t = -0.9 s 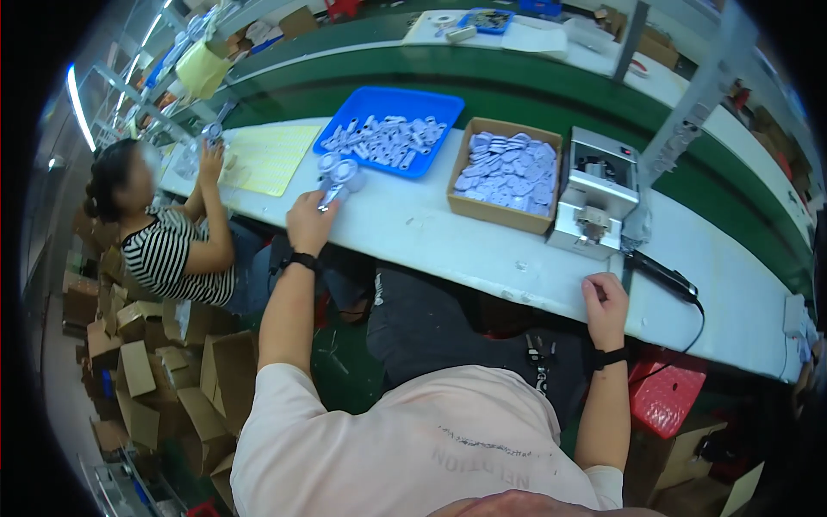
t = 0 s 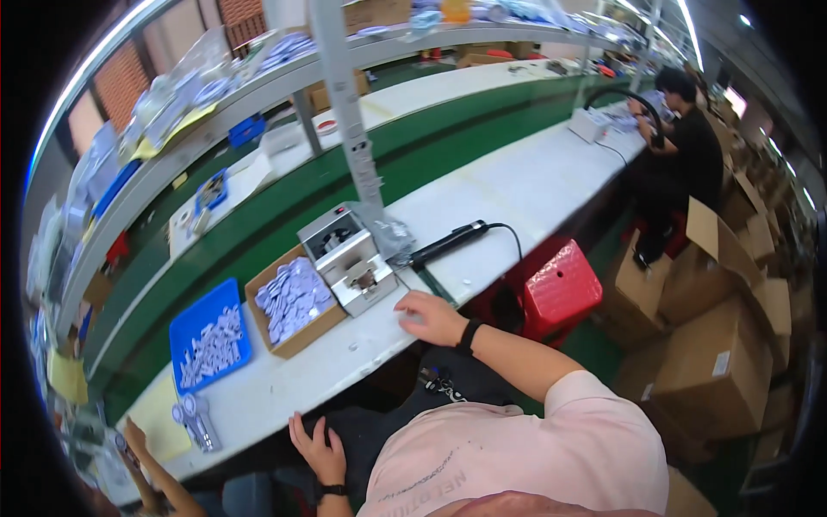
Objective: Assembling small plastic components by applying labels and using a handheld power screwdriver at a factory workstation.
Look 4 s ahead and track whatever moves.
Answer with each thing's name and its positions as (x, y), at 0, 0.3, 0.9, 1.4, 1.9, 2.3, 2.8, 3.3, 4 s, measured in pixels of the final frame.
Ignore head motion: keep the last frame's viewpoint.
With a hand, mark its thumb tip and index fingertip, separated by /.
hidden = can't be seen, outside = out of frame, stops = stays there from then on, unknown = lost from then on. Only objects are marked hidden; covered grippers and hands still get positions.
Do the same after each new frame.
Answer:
left hand: (331, 432)/(323, 421) (344, 442)/(339, 429) (361, 435)/(347, 418) (360, 428)/(348, 417) (370, 420)/(358, 408) (292, 363)/(266, 350) (283, 342)/(270, 335) (277, 344)/(266, 336) (266, 342)/(258, 334)
right hand: (408, 324)/(406, 314) (461, 385)/(448, 368) (465, 359)/(457, 348) (461, 356)/(454, 347) (467, 353)/(460, 338) (472, 350)/(463, 335) (468, 350)/(461, 332) (464, 351)/(459, 333) (455, 351)/(445, 334)

